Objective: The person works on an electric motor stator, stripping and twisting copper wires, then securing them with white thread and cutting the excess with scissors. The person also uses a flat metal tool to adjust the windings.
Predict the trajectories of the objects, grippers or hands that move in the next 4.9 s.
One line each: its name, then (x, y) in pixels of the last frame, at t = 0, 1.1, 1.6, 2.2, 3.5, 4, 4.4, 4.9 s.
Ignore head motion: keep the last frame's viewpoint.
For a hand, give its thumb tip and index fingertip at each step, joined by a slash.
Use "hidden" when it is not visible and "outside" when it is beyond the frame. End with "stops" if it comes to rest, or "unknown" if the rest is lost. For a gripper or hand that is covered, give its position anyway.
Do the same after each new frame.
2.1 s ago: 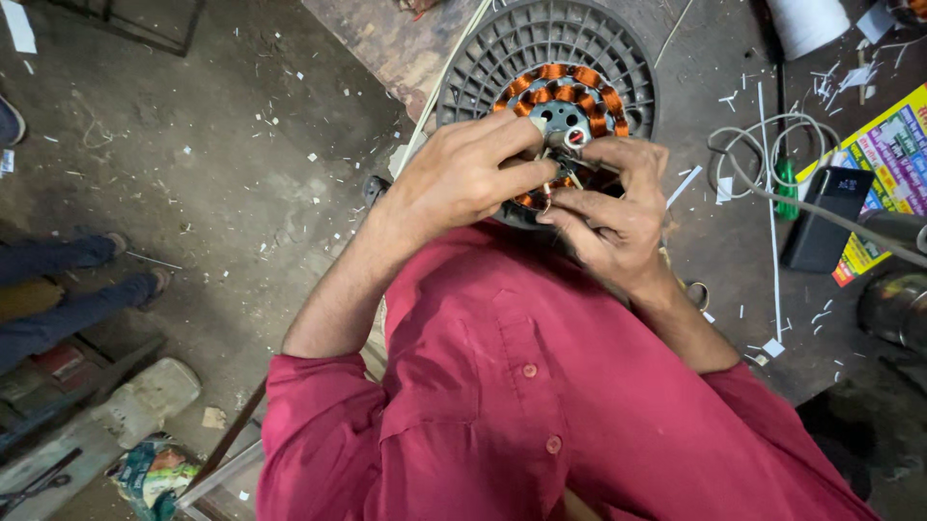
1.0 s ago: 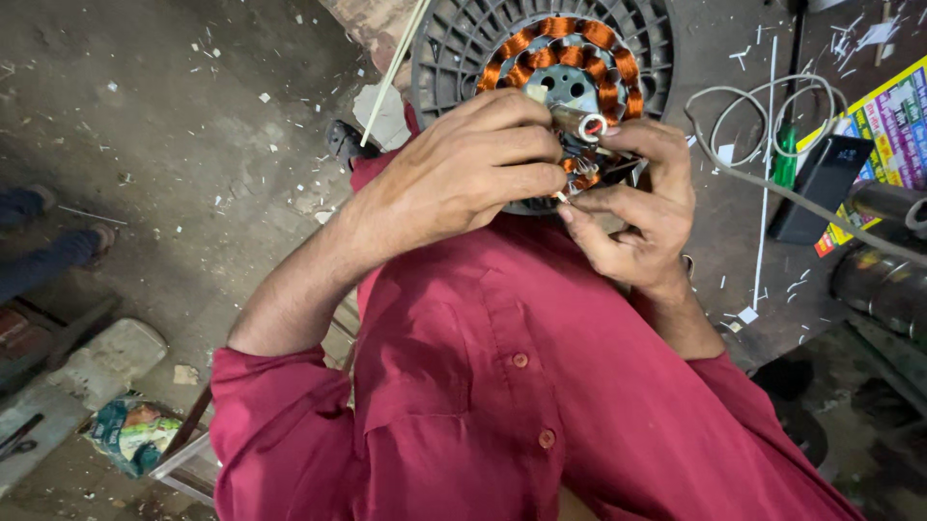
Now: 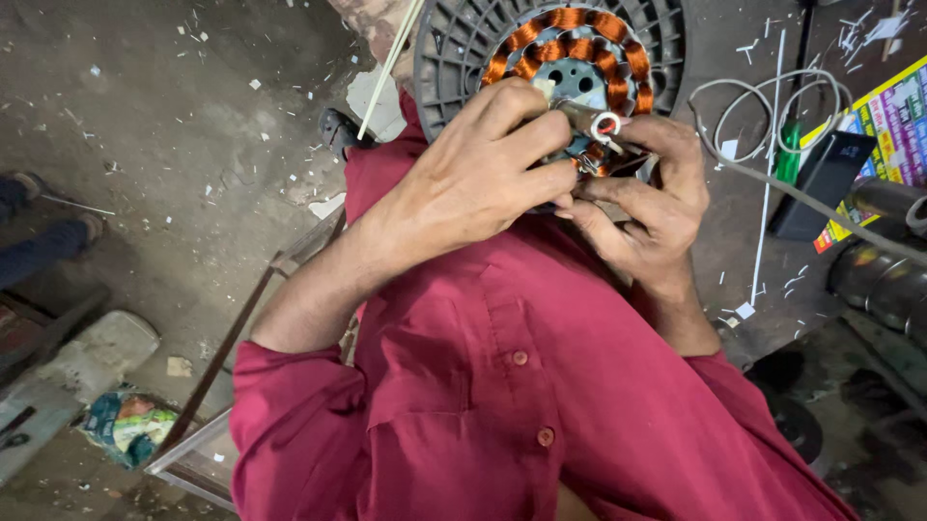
motor stator with copper windings: (566, 98) (583, 84) (577, 91) (570, 88) (555, 91) (555, 92) (575, 95) (591, 98)
left hand: (568, 205)/(561, 178) (576, 158)/(599, 130) (576, 158)/(595, 130) (563, 182)/(589, 155) (564, 172)/(572, 155) (586, 181)/(586, 147) (555, 136)/(562, 131) (569, 189)/(549, 32)
right hand: (555, 210)/(588, 180) (593, 162)/(607, 141) (583, 153)/(602, 140) (589, 185)/(596, 169) (588, 174)/(601, 156) (589, 174)/(599, 155) (570, 170)/(593, 149) (645, 139)/(636, 121)

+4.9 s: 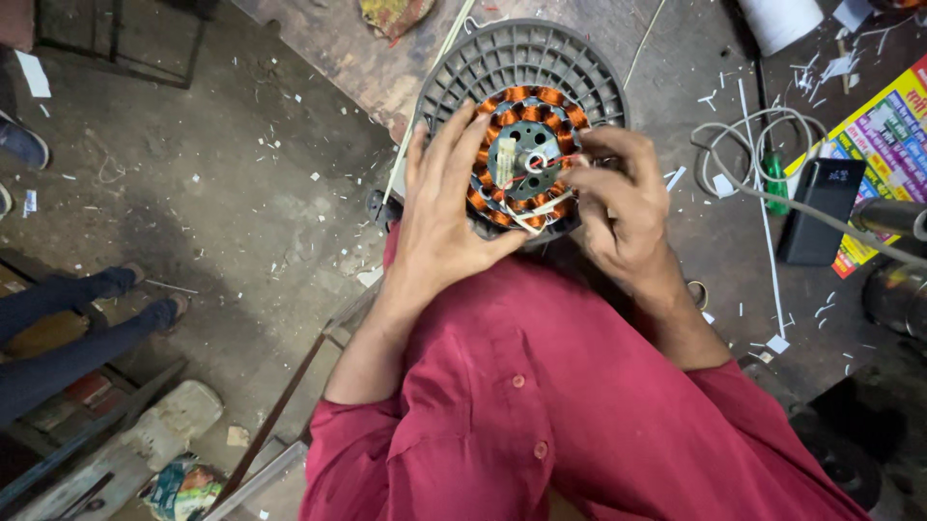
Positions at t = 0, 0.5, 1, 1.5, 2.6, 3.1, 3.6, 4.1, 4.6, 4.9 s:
motor stator with copper windings: (527, 159) (537, 147) (557, 136) (561, 147) (552, 148) (546, 147) (544, 143) (546, 114) (533, 103) (535, 99)
left hand: (529, 231)/(480, 118) (545, 204)/(553, 167) (541, 168)/(549, 158) (550, 158)/(556, 148) (579, 154)/(538, 145) (547, 158)/(524, 157) (544, 164)/(526, 168) (546, 179)/(548, 177) (572, 176)/(562, 177) (575, 176)/(566, 176)
right hand: (577, 184)/(567, 171) (560, 198)/(590, 177) (554, 178)/(587, 168) (551, 186)/(570, 159) (559, 184)/(570, 162) (558, 180)/(571, 165) (549, 186)/(563, 174) (550, 193)/(562, 156) (553, 182)/(563, 149) (552, 183)/(563, 152)

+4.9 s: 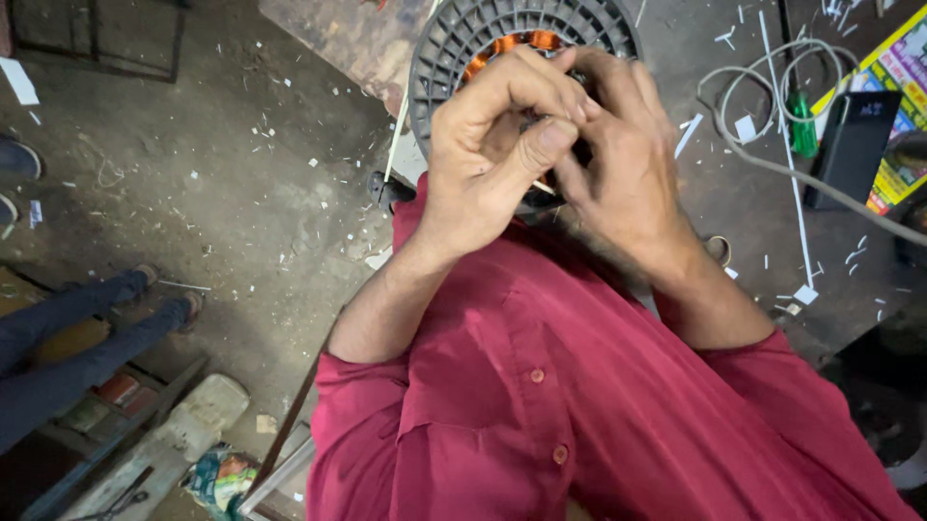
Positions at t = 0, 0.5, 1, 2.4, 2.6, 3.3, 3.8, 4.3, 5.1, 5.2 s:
motor stator with copper windings: (519, 46) (535, 121) (538, 112) (544, 111) (535, 117) (531, 99) (519, 77) (545, 85) (526, 123) (527, 119)
left hand: (565, 135)/(557, 136) (562, 139)/(547, 116) (570, 126)/(523, 118) (526, 121)/(530, 103) (498, 129)/(517, 96) (552, 109)/(528, 113) (556, 111)/(526, 114) (560, 115)/(533, 113) (522, 209)/(507, 148) (527, 213)/(517, 158)
right hand: (548, 144)/(558, 107) (543, 157)/(558, 131) (547, 165)/(571, 127) (564, 154)/(561, 117) (561, 157)/(556, 121) (548, 133)/(569, 119) (530, 137)/(545, 112) (534, 171)/(567, 98) (541, 204)/(565, 141) (541, 200)/(566, 138)

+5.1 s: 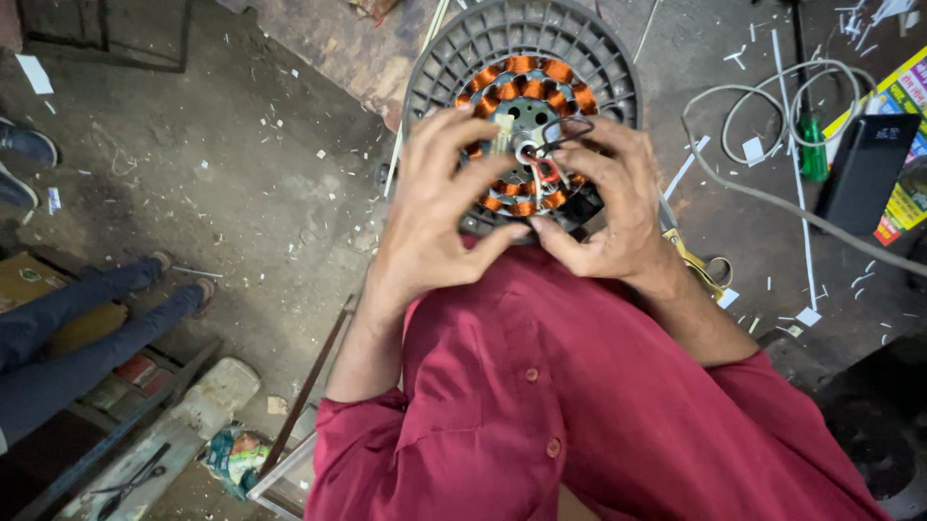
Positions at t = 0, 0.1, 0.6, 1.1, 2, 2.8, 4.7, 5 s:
motor stator with copper windings: (526, 136) (528, 132) (532, 129) (549, 113) (553, 81) (549, 44) (547, 64) (547, 64)
spool of white thread: outside outside outside outside outside outside (859, 147) (849, 185)
left hand: (521, 223)/(505, 163) (527, 226)/(516, 171) (528, 218)/(509, 177) (550, 193)/(544, 166) (582, 77)/(591, 77) outside unknown
right hand: (541, 215)/(565, 155) (541, 211)/(566, 152) (544, 211)/(568, 150) (575, 214)/(605, 144) (552, 207)/(572, 161) (548, 171)/(546, 103) outside/(885, 88) (876, 294)/(879, 111)

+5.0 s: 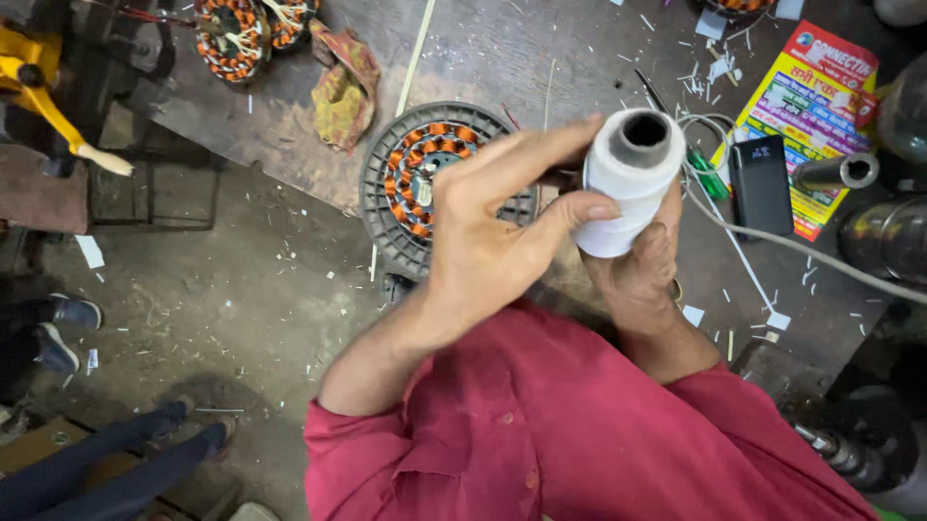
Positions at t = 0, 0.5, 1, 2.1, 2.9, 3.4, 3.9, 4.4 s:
spool of white thread: (627, 182) (571, 249) (585, 312) (615, 122) stops
scissors with brass handles: (615, 251) (615, 251) (615, 251) (614, 246) (606, 260) (601, 143) (586, 146) (511, 175)
length of white thread: hidden (397, 210) (352, 359) (455, 251) (448, 272) (478, 298) (421, 325) (431, 295)
left hand: (605, 202)/(587, 144) (356, 197)/(349, 188) (272, 304)/(266, 293) (316, 394)/(304, 386) (313, 432)/(297, 430) (332, 488)/(338, 475) (354, 429)/(353, 410) (450, 324)/(443, 301)
right hand: (662, 239)/(635, 140) (633, 267)/(587, 215) (634, 325)/(584, 278) (639, 254)/(652, 211) (630, 295)/(639, 302) (600, 170)/(606, 194) (614, 212)/(622, 195) (483, 310)/(472, 292)

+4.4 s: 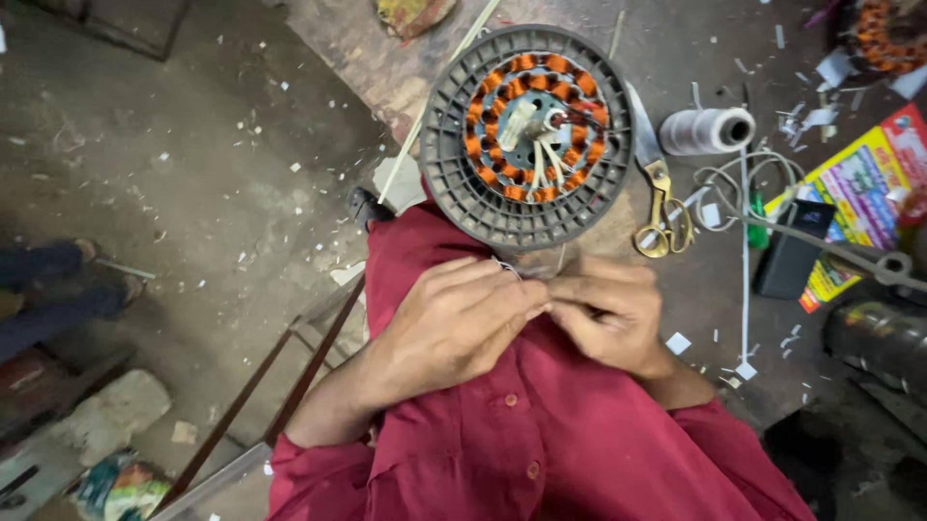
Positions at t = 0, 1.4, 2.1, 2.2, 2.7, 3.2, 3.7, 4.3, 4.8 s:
motor stator with copper windings: (536, 127) (534, 175) (546, 169) (549, 161) (550, 160) (550, 156) (561, 134) stops
round grey ribbed plastic stand: (527, 137) (525, 181) (535, 176) (538, 168) (542, 167) (540, 165) (550, 145) stops
length of white thread: (510, 269) (456, 70) (459, 69) (461, 66) (490, 115) (522, 169) (558, 230) (531, 244) (562, 231)
left hand: (532, 314)/(541, 290) (528, 252)/(501, 115) (531, 245)/(511, 190) (533, 238)/(515, 197) (526, 228)/(513, 190) (509, 191)/(502, 179) (527, 266)/(523, 260) (578, 191)/(573, 180) (560, 196)/(552, 187)
right hand: (552, 300)/(549, 277) (565, 219)/(565, 183) (547, 194)/(555, 171) (554, 192)/(555, 169) (571, 189)/(568, 169) (571, 195)/(567, 174) (583, 269)/(589, 252) (529, 305)/(541, 298) (590, 234)/(591, 225)

